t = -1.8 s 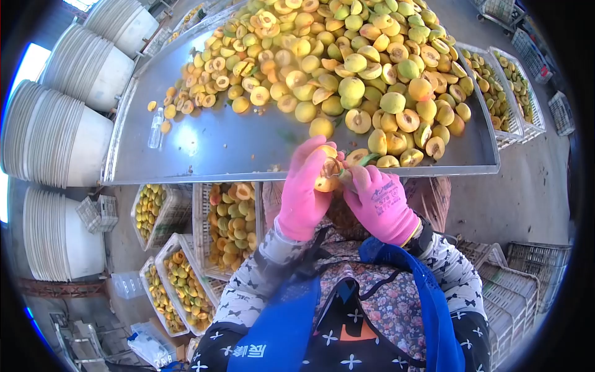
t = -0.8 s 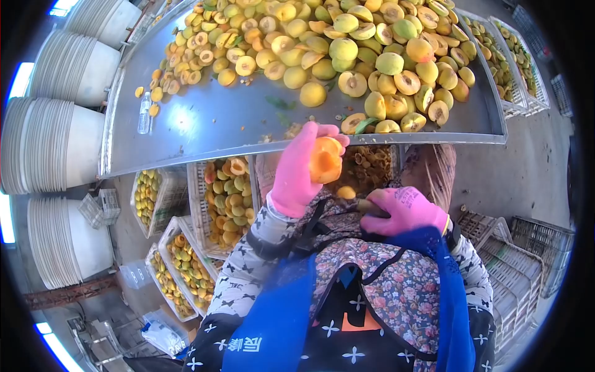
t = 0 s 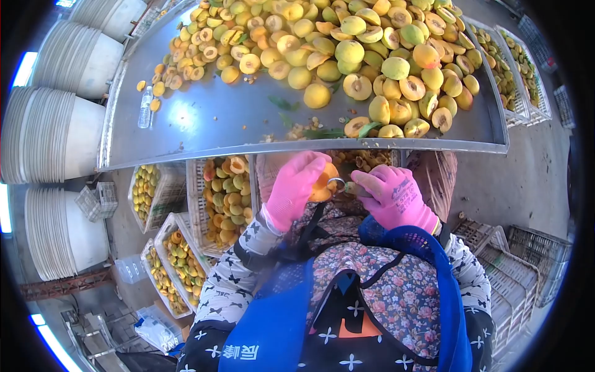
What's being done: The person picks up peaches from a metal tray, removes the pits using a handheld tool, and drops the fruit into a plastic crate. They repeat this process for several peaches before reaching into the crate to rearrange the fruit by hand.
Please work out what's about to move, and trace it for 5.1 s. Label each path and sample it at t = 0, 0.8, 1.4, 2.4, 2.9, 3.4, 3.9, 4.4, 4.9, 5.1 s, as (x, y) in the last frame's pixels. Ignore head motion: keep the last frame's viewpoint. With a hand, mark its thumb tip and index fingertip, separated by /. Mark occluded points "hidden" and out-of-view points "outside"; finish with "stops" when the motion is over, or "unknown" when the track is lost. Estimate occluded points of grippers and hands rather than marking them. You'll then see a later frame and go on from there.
pitting tool with metal loop: (351, 188) (345, 190) (376, 184) (368, 150) (352, 153) (342, 160) (341, 149) (337, 154) (328, 168) (323, 173)
yellow peach half: (323, 182) (317, 187) (244, 195) hidden hidden hidden hidden hidden hidden hidden
yellow peach half: (317, 96) (317, 96) (317, 96) (318, 119) (324, 144) (313, 146) (315, 139) (318, 143) (315, 145) (316, 150)
left hand: (321, 160)/(328, 162) (323, 184)/(325, 168) (241, 186)/(241, 176) (277, 114)/(312, 86) (314, 133)/(319, 111) (312, 137)/(311, 116) (312, 136)/(318, 111) (303, 127)/(310, 115) (305, 125)/(314, 116) (289, 122)/(318, 121)
right hand: (365, 197)/(357, 174) (352, 198)/(346, 179) (376, 194)/(378, 174) (357, 172)/(368, 142) (357, 169)/(362, 152) (342, 177)/(349, 162) (345, 161)/(352, 146) (341, 169)/(349, 155) (325, 184)/(331, 168) (322, 186)/(329, 172)

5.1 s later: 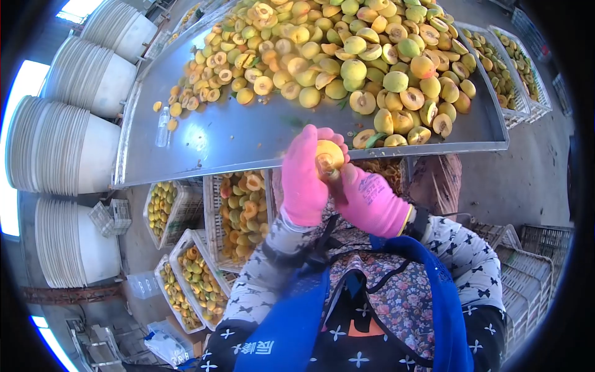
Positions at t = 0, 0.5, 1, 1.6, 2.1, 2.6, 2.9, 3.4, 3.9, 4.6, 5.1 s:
pitting tool with metal loop: (335, 179) (343, 191) (352, 191) (357, 206) (382, 185) (406, 138) (366, 138) (369, 146) (352, 193) (352, 176) (355, 184)
yellow peach half: (327, 158) (335, 163) (346, 168) (342, 166) hidden hidden hidden hidden hidden hidden hidden
yellow peach half: (363, 102) (363, 102) (363, 102) (363, 102) (363, 102) (349, 117) (341, 152) (347, 165) (324, 152) (338, 153) (348, 160)
left hand: (303, 132)/(328, 132) (320, 140)/(335, 139) (330, 135)/(349, 151) (325, 137)/(346, 149) (328, 106)/(322, 104) (352, 119)/(346, 106) (345, 143)/(344, 124) (344, 149)/(352, 139) (301, 133)/(318, 123) (335, 138)/(337, 128) (341, 129)/(354, 140)
right hand: (334, 191)/(340, 178) (338, 221)/(337, 214) (350, 216)/(349, 214) (358, 223)/(357, 214) (386, 197)/(389, 186) (387, 155)/(392, 142) (347, 155)/(359, 138) (359, 160)/(367, 152) (351, 207)/(358, 195) (347, 189)/(354, 178) (349, 206)/(349, 201)

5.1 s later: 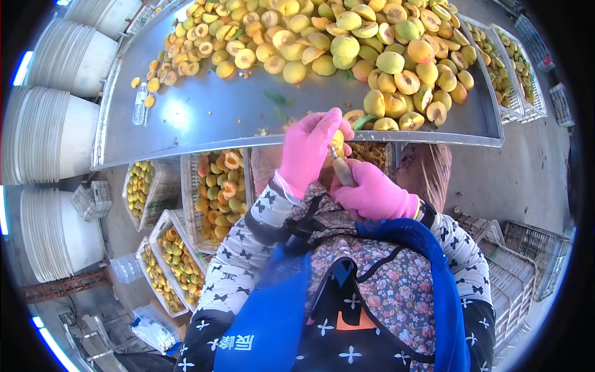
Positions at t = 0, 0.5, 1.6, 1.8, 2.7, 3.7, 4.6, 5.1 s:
pitting tool with metal loop: (342, 170) (351, 181) (362, 136) (334, 121) (323, 174) (398, 175) (341, 142) (332, 159)
yellow peach half: (295, 72) (295, 72) (281, 83) (297, 105) (316, 146) hidden hidden hidden
yellow peach half: (374, 103) (374, 103) (374, 103) (374, 103) (374, 103) (375, 99) (312, 135) (321, 133)
left hand: (330, 109)/(343, 122) (335, 117)/(355, 133) (260, 74)/(285, 62) (270, 82)/(302, 72) (295, 116)/(315, 122) (387, 105)/(366, 82) (312, 118)/(316, 102) (300, 107)/(317, 108)
right hand: (334, 195)/(334, 189) (347, 214)/(350, 210) (357, 154)/(360, 128) (332, 134)/(337, 113) (316, 205)/(318, 195) (399, 189)/(406, 180) (346, 157)/(349, 138) (324, 176)/(334, 165)

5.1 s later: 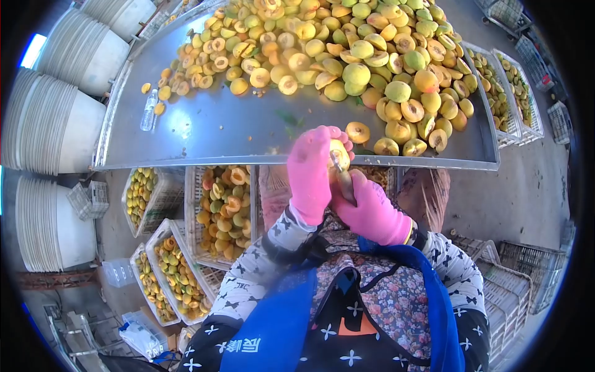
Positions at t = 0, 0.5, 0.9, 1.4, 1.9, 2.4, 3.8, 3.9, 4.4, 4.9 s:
pitting tool with metal loop: (344, 180) (347, 182) (347, 181) (336, 188) (337, 208) (374, 205) (345, 192) (348, 203) (364, 211) (402, 193)
yellow peach half: (337, 156) (341, 157) (341, 158) (333, 164) (327, 181) hidden hidden hidden hidden hidden
yellow peach half: (357, 132) (357, 132) (357, 132) (357, 132) (357, 132) (357, 132) (345, 167) (346, 179) (228, 209) hidden
yellow peach half: (386, 147) (386, 147) (386, 147) (386, 147) (386, 147) (386, 147) (386, 147) (386, 147) (386, 147) (374, 136)
left hand: (321, 131)/(335, 133) (330, 125)/(344, 137) (325, 129)/(340, 140) (321, 131)/(336, 143) (335, 151)/(347, 173) (342, 125)/(326, 119) (335, 130)/(359, 152) (346, 145)/(364, 166) (227, 174)/(224, 167) (380, 135)/(374, 126)
right hand: (335, 196)/(345, 186) (339, 207)/(346, 197) (343, 199)/(351, 184) (332, 208)/(339, 197) (334, 234)/(329, 230) (375, 221)/(383, 210) (334, 217)/(335, 214) (344, 228)/(339, 226) (368, 227)/(372, 217) (397, 206)/(401, 200)

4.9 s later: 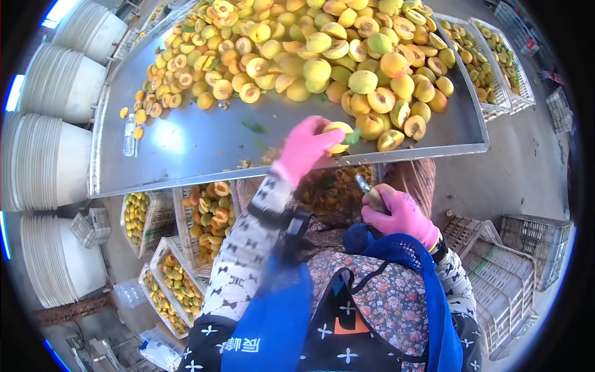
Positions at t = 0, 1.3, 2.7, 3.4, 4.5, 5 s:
pitting tool with metal loop: (372, 196) (302, 211) (302, 196) (298, 219) (381, 189) (311, 153)
yellow peach half: (337, 137) (288, 183) (282, 186) (284, 197) hidden hidden
yellow peach half: (369, 126) (369, 126) (369, 126) (369, 126) (356, 126) (286, 171)
left hand: (342, 136)/(338, 125) (276, 170)/(290, 166) (267, 163)/(280, 163) (257, 168)/(287, 179) (359, 138)/(353, 114) (284, 168)/(283, 143)
right hand: (367, 212)/(373, 204) (294, 238)/(298, 235) (305, 210)/(311, 197) (291, 239)/(298, 234) (378, 204)/(383, 190) (300, 176)/(304, 153)

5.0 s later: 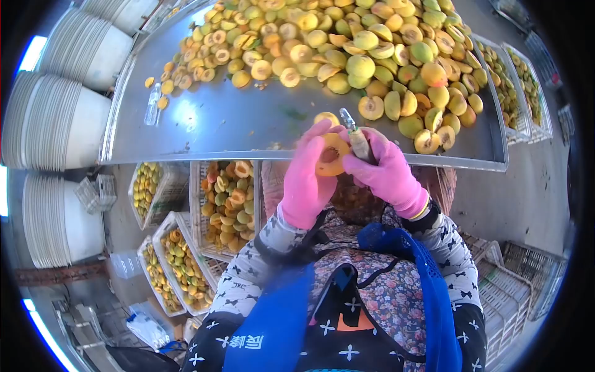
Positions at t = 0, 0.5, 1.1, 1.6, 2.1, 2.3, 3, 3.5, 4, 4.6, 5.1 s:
pitting tool with metal loop: (358, 140) (348, 173) (336, 193) (344, 205) (350, 212) (384, 193) (355, 178) (347, 171) (338, 191) (387, 177) (411, 140)
yellow peach half: (330, 154) (329, 168) (329, 164) (339, 183) (236, 192) hidden hidden hidden hidden hidden hidden
yellow peach half: (326, 121) (326, 121) (326, 121) (326, 121) (326, 121) (326, 121) (323, 155) (328, 162) (329, 166) hidden hidden
yellow peach half: (371, 107) (371, 107) (371, 107) (371, 107) (371, 107) (371, 107) (371, 107) (371, 107) (371, 107) (371, 107) (359, 122)
left hand: (331, 151)/(331, 127) (327, 158)/(324, 143) (310, 138)/(329, 144) (339, 150)/(353, 174) (241, 165)/(240, 157) (318, 125)/(305, 104) (306, 134)/(325, 126) (316, 141)/(326, 128) (321, 138)/(335, 138) (263, 130)/(263, 115) (363, 123)/(363, 109)
right hand: (346, 161)/(349, 140) (351, 186)/(356, 174) (324, 216)/(330, 210) (340, 228)/(341, 228) (351, 228)/(356, 219) (382, 202)/(389, 192) (352, 201)/(356, 179) (345, 183)/(355, 165) (329, 211)/(333, 207) (385, 196)/(392, 186) (395, 154)/(404, 135)

